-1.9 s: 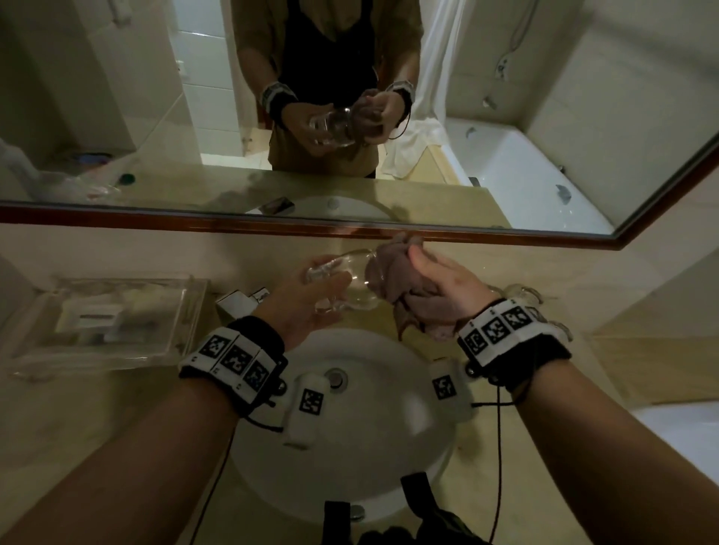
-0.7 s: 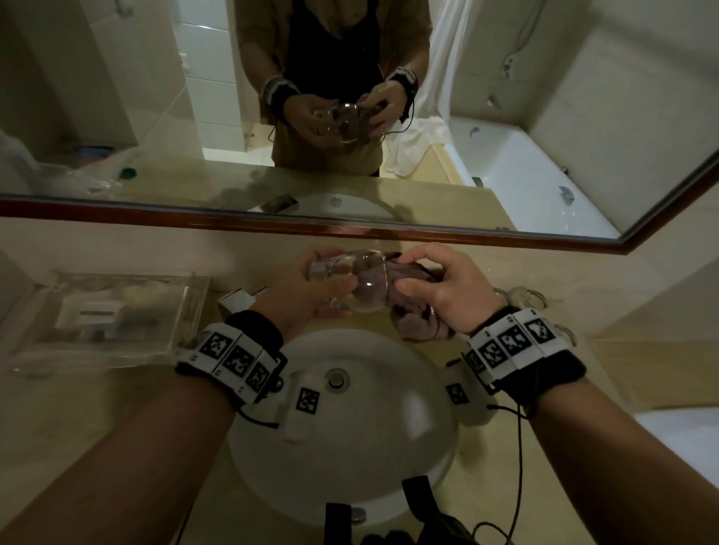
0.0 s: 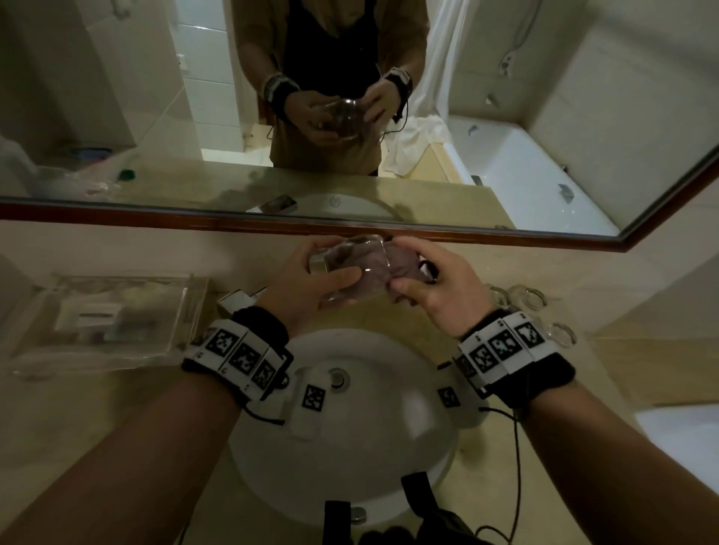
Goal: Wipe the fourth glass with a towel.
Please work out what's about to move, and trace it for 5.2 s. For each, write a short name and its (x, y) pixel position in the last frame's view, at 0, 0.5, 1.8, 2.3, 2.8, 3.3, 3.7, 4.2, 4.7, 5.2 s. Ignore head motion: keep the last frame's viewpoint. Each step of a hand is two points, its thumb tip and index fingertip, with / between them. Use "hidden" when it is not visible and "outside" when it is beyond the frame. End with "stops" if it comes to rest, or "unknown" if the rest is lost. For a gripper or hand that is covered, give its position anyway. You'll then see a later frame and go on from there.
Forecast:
clear drinking glass: (351, 267) (354, 277) (369, 275) (370, 272) (380, 259) (377, 266) (384, 263) (385, 259) (388, 254) (395, 256)
mauve-brown towel: (384, 270) (370, 277) (387, 278) (387, 275) (393, 262) (385, 269) (394, 266) (396, 263) (402, 257) (409, 259)
left hand: (363, 275)/(347, 242) (339, 242)/(369, 258) (366, 230)/(374, 250) (362, 246)/(365, 248) (374, 235)/(382, 240) (360, 227)/(370, 243) (379, 229)/(383, 244) (384, 234)/(381, 245) (390, 224)/(381, 228) (390, 226)/(382, 229)
right hand: (388, 285)/(391, 238) (363, 305)/(369, 240) (366, 303)/(382, 228) (363, 310)/(397, 218) (370, 295)/(403, 210) (360, 302)/(386, 221) (366, 297)/(391, 230) (366, 295)/(395, 225) (370, 289)/(404, 221) (375, 290)/(408, 222)

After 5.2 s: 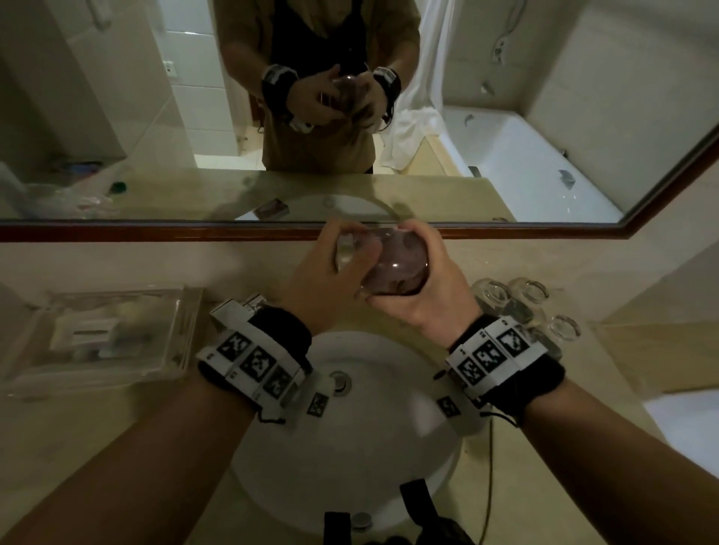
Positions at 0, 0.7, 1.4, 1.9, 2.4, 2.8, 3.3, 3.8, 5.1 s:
left hand: (374, 230)/(367, 233) (367, 225)/(374, 239) (387, 250)/(376, 237) (377, 245)/(375, 243) (380, 245)/(378, 239) (386, 258)/(379, 239) (386, 254)/(383, 237) (373, 231)/(388, 240) (356, 232)/(370, 241)
right hand: (362, 298)/(393, 226) (371, 297)/(391, 229) (369, 312)/(393, 235) (379, 309)/(390, 235) (373, 310)/(396, 234) (375, 309)/(398, 236) (379, 312)/(399, 235) (386, 302)/(386, 240) (372, 305)/(381, 236)

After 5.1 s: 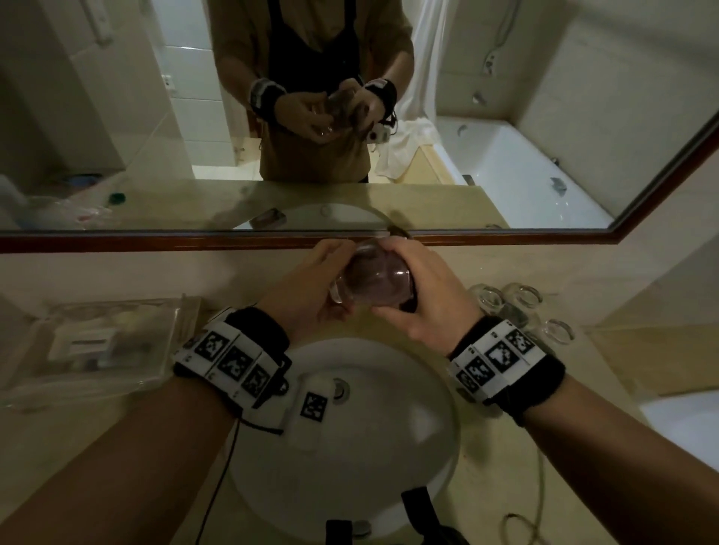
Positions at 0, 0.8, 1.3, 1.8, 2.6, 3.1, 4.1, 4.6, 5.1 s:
clear drinking glass: (371, 276) (387, 275) (391, 276) (388, 262) (385, 263) (383, 263) (459, 320) (487, 322) (503, 334)
mauve-brown towel: (381, 276) (402, 281) (407, 283) (404, 268) (395, 263) (393, 263) (495, 332) (582, 336) (601, 379)
left hand: (351, 239)/(365, 248) (379, 254)/(378, 244) (382, 254)/(379, 242) (377, 240)/(376, 231) (364, 226)/(378, 233) (368, 233)/(373, 239) (463, 331)/(454, 307) (492, 324)/(475, 305) (511, 342)/(490, 316)
right hand: (368, 310)/(376, 243) (369, 317)/(391, 251) (386, 318)/(399, 247) (370, 303)/(397, 233) (374, 298)/(390, 224) (375, 299)/(390, 222) (489, 327)/(483, 295) (584, 330)/(588, 327) (603, 367)/(602, 365)

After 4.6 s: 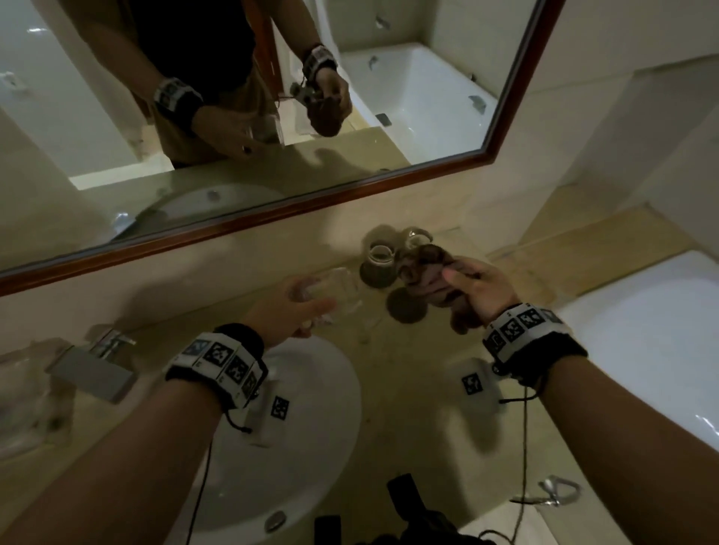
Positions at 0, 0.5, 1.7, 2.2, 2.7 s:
clear drinking glass: (331, 294) (381, 292) (415, 295) stops
mauve-brown towel: (436, 281) (474, 315) (458, 327) (457, 335) (458, 341)
left hand: (336, 295)/(324, 277) (389, 299)/(370, 275) (419, 304)/(410, 274) (421, 308)/(413, 276) (409, 293)/(392, 268)
right hand: (439, 274)/(439, 270) (475, 301)/(474, 300) (467, 329)/(461, 307) (466, 347)/(458, 327) (463, 358)/(463, 338)

